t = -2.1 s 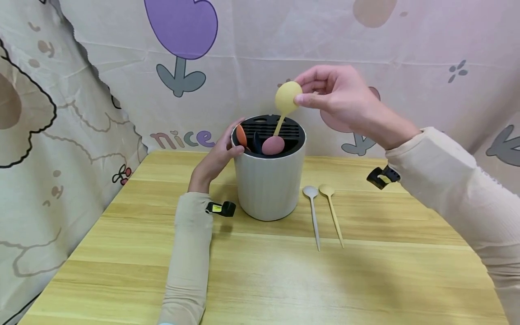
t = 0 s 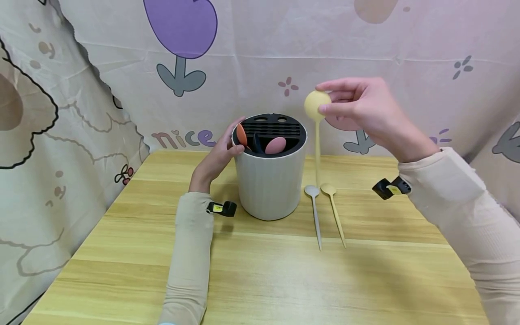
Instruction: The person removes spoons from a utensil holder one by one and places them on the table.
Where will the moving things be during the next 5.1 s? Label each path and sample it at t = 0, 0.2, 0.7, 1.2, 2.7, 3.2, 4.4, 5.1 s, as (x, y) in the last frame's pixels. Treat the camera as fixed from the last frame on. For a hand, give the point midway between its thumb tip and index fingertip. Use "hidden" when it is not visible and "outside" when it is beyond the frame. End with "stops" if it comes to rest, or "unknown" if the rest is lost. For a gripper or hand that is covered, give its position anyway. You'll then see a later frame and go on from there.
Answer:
yellow plastic spoon: (317, 111) (315, 119) (310, 140) (319, 150) (343, 172) (346, 173) (348, 191) (345, 192)
right hand: (313, 99) (312, 111) (310, 132) (318, 144) (339, 169) (344, 172) (345, 189) (343, 189)

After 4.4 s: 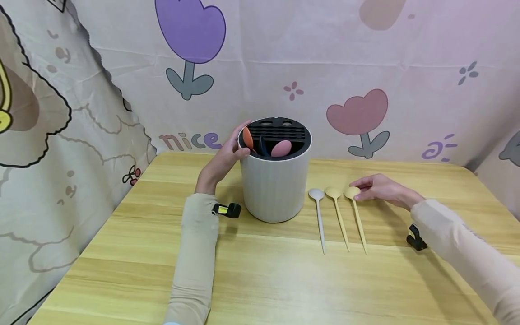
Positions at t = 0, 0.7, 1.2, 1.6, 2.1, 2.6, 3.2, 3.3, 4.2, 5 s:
right hand: (349, 192) (347, 192) (348, 189) (353, 178) (340, 155) (321, 134) (292, 135) (287, 138) (278, 146) (275, 135)

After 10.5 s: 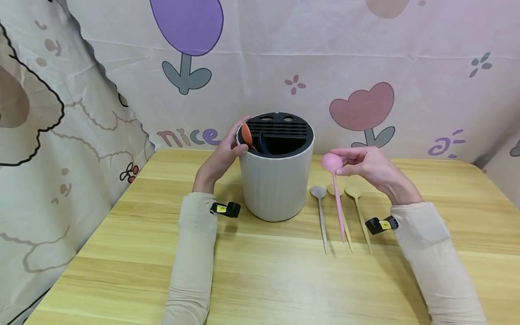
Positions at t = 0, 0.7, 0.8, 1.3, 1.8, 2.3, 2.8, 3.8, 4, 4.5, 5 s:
pink plastic spoon: (332, 166) (357, 173) (360, 174) (374, 180) (381, 191) (382, 191) (377, 196) (378, 198) (377, 198) (378, 198) (394, 250)
right hand: (331, 163) (351, 170) (352, 171) (369, 177) (374, 188) (374, 190) (371, 194) (370, 193) (370, 194) (372, 193) (369, 172)

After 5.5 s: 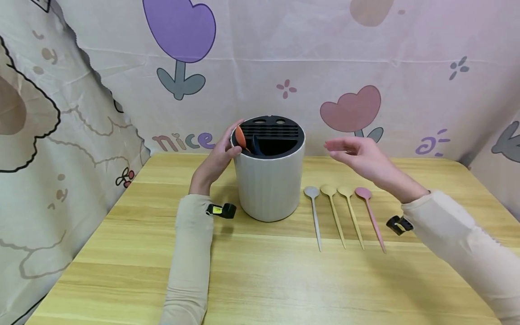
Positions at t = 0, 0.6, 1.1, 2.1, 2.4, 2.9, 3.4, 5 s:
dark blue plastic spoon: (255, 144) (255, 144) (255, 144) (255, 146) (255, 145) (258, 143) (265, 129) (283, 106)
right hand: (325, 148) (287, 138) (254, 138) (250, 146) (252, 147) (257, 140) (263, 123) (285, 99)

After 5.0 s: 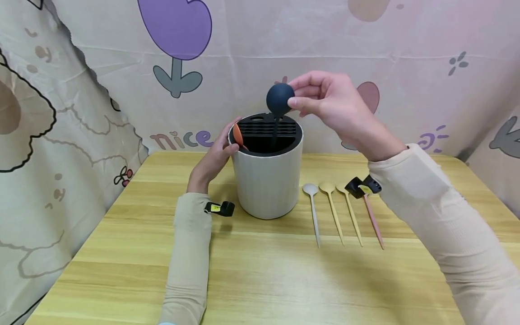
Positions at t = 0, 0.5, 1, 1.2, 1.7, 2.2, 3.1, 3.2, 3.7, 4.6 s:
dark blue plastic spoon: (279, 103) (291, 99) (304, 94) (306, 110) (311, 142) (318, 161) (339, 162) (344, 163) (353, 168) (386, 178)

